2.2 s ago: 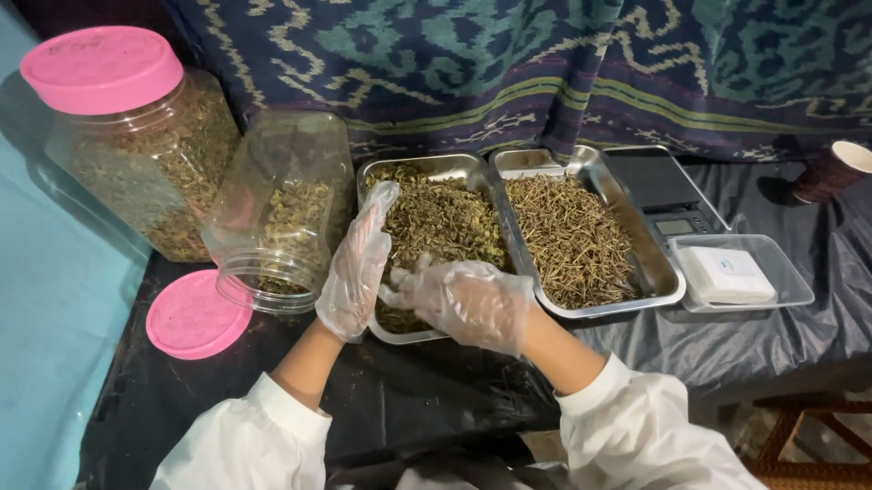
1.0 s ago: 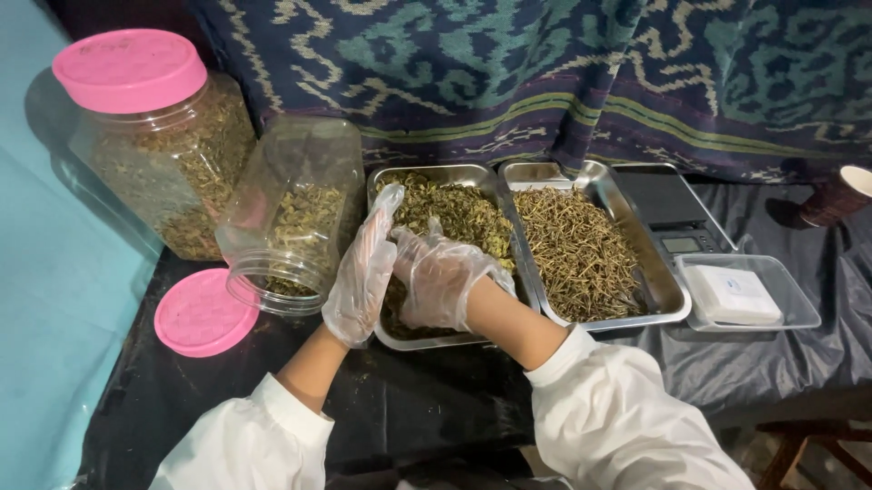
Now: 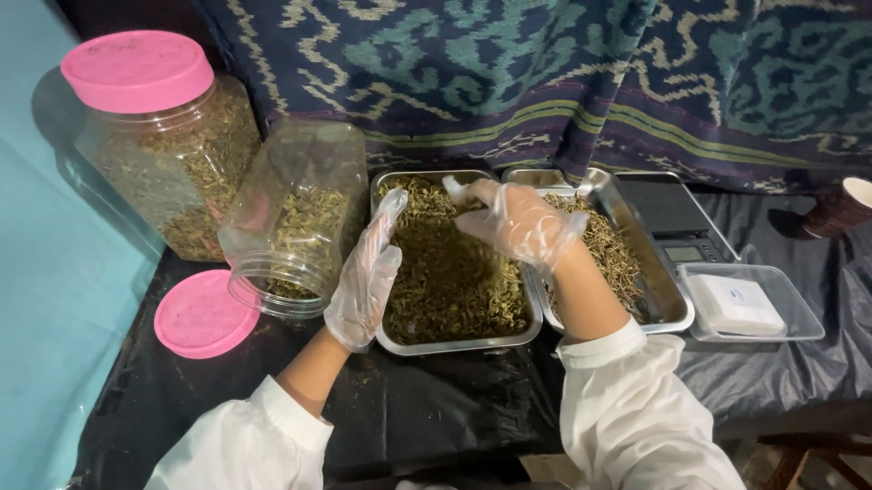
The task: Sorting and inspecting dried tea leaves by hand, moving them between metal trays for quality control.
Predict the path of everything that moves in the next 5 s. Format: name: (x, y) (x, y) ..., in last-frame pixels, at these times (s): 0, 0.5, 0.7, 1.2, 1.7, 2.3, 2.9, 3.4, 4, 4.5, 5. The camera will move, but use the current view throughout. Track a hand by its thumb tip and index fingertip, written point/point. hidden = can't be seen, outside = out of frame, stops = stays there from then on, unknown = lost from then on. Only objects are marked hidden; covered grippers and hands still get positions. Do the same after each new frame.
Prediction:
right hand: (462, 226)/(459, 200) (485, 218)/(471, 215) (479, 215)/(467, 214) (450, 249)/(439, 252) (460, 243)/(448, 243) (485, 226)/(466, 214) (533, 226)/(536, 210) (479, 235)/(472, 239) (459, 225)/(476, 250) (466, 244)/(465, 255) (474, 227)/(471, 231)

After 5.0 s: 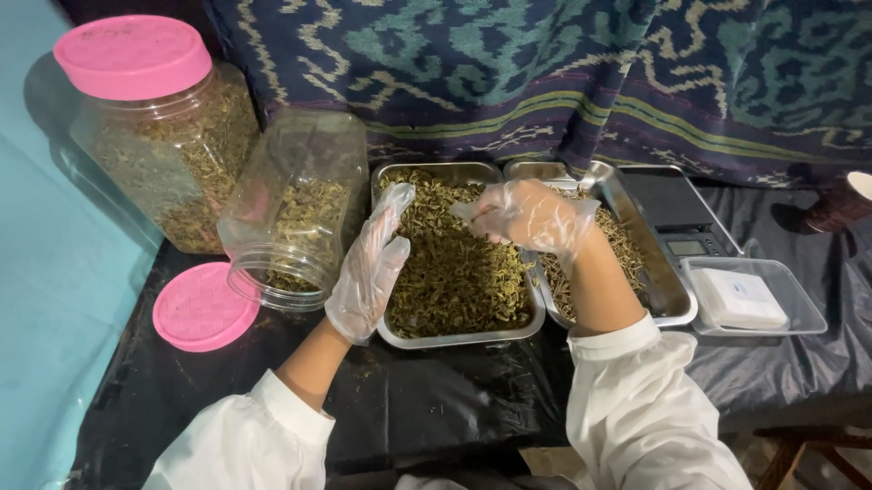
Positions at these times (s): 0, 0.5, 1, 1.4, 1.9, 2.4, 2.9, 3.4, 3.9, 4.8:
left hand: (429, 236)/(402, 190) (428, 239)/(403, 193) (428, 240)/(404, 195) (415, 243)/(401, 190) (432, 241)/(406, 195) (428, 240)/(407, 191) (429, 241)/(410, 194) (432, 242)/(409, 193) (433, 240)/(412, 191) (414, 245)/(408, 194)
right hand: (478, 220)/(474, 223) (478, 229)/(468, 224) (475, 240)/(463, 247) (463, 248)/(473, 256) (482, 240)/(483, 239) (482, 235)/(477, 239) (583, 212)/(577, 205) (490, 246)/(481, 244) (493, 226)/(484, 226) (489, 245)/(484, 245)

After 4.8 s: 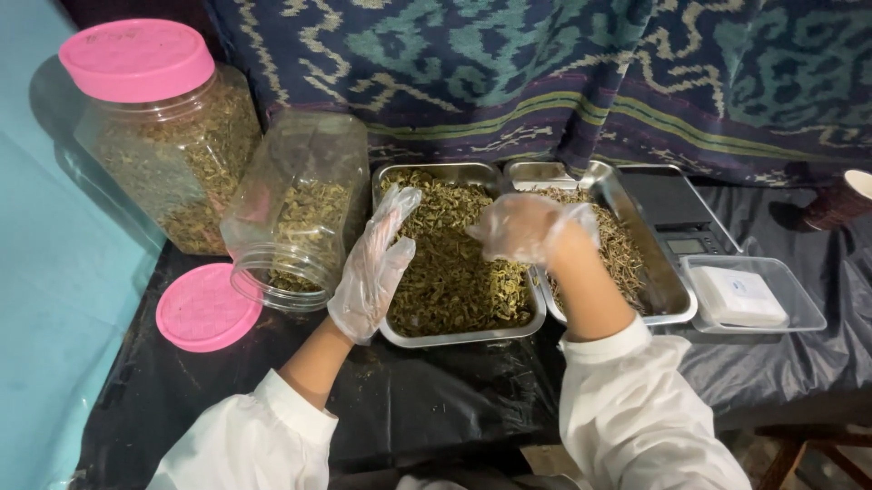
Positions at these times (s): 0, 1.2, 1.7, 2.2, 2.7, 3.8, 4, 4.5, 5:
left hand: (416, 241)/(410, 191) (432, 248)/(413, 194) (416, 245)/(406, 194) (416, 247)/(404, 193) (417, 247)/(401, 191) (430, 248)/(410, 194) (419, 246)/(402, 191) (420, 247)/(405, 200) (426, 248)/(412, 202)
right hand: (490, 241)/(485, 242) (545, 201)/(555, 186) (509, 242)/(497, 237) (499, 224)/(486, 218) (505, 222)/(495, 216) (479, 219)/(479, 211) (509, 248)/(516, 244) (504, 225)/(484, 236) (479, 240)/(473, 246)

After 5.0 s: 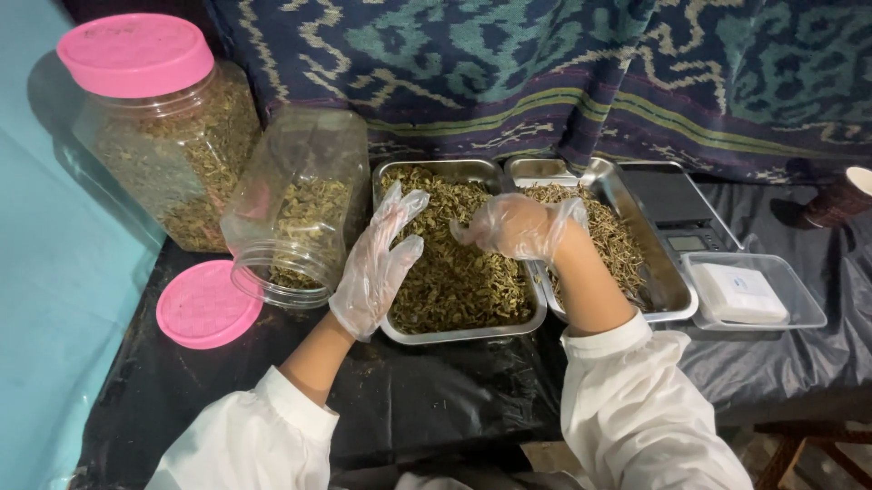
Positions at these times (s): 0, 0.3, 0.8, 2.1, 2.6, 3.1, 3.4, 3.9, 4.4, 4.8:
left hand: (427, 246)/(412, 200) (431, 245)/(415, 201) (437, 244)/(417, 199) (435, 238)/(413, 197) (444, 247)/(418, 198) (440, 237)/(417, 195) (436, 242)/(415, 198) (434, 243)/(411, 200) (435, 250)/(422, 205) (436, 242)/(416, 203)
right hand: (479, 238)/(473, 244) (475, 220)/(471, 222) (474, 232)/(468, 233) (501, 235)/(491, 222) (584, 197)/(575, 193) (464, 233)/(463, 238) (470, 217)/(470, 224) (474, 252)/(486, 256) (476, 240)/(484, 239) (491, 232)/(485, 224)

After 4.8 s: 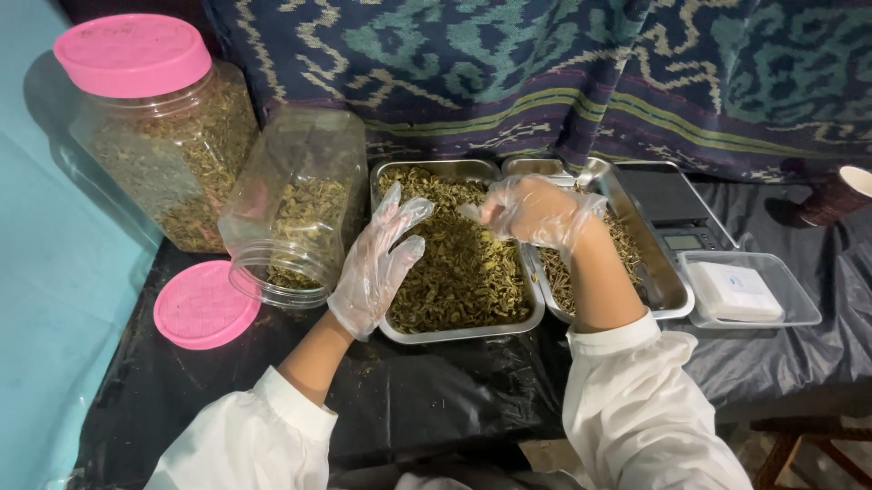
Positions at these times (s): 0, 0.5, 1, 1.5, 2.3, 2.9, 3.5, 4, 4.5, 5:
right hand: (491, 232)/(484, 224) (507, 230)/(501, 225) (534, 241)/(536, 236) (492, 266)/(493, 265) (487, 230)/(477, 229) (478, 254)/(485, 257) (501, 240)/(486, 227) (524, 249)/(518, 252) (493, 239)/(491, 242) (504, 246)/(487, 236)

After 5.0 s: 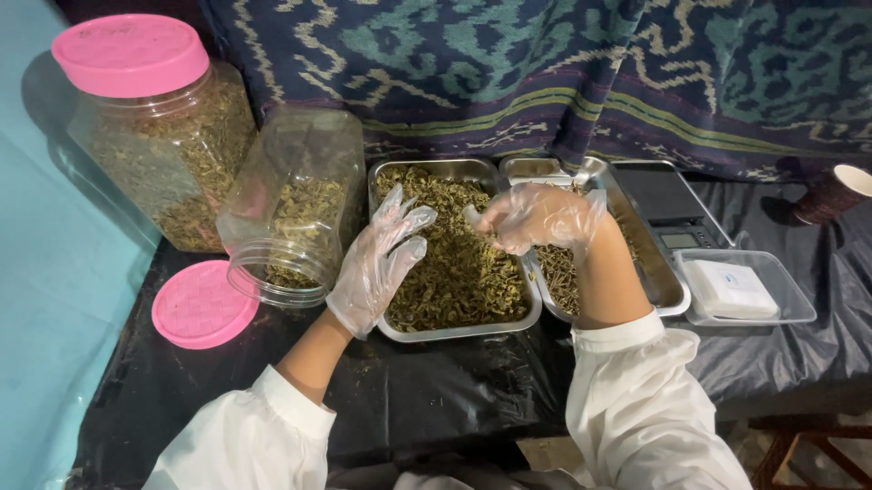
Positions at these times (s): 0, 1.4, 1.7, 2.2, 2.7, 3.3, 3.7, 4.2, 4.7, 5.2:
left hand: (435, 252)/(412, 209) (414, 240)/(405, 194) (404, 232)/(401, 192) (414, 235)/(403, 189) (426, 230)/(405, 187) (417, 232)/(402, 189) (426, 232)/(406, 193) (422, 233)/(404, 196) (412, 241)/(404, 199) (411, 240)/(406, 199)
right hand: (500, 246)/(483, 236) (536, 234)/(518, 204) (444, 264)/(445, 202) (499, 238)/(466, 248) (448, 245)/(459, 211) (461, 265)/(466, 237) (455, 212)/(446, 207) (450, 230)/(446, 218) (456, 268)/(457, 265) (460, 250)/(447, 250)

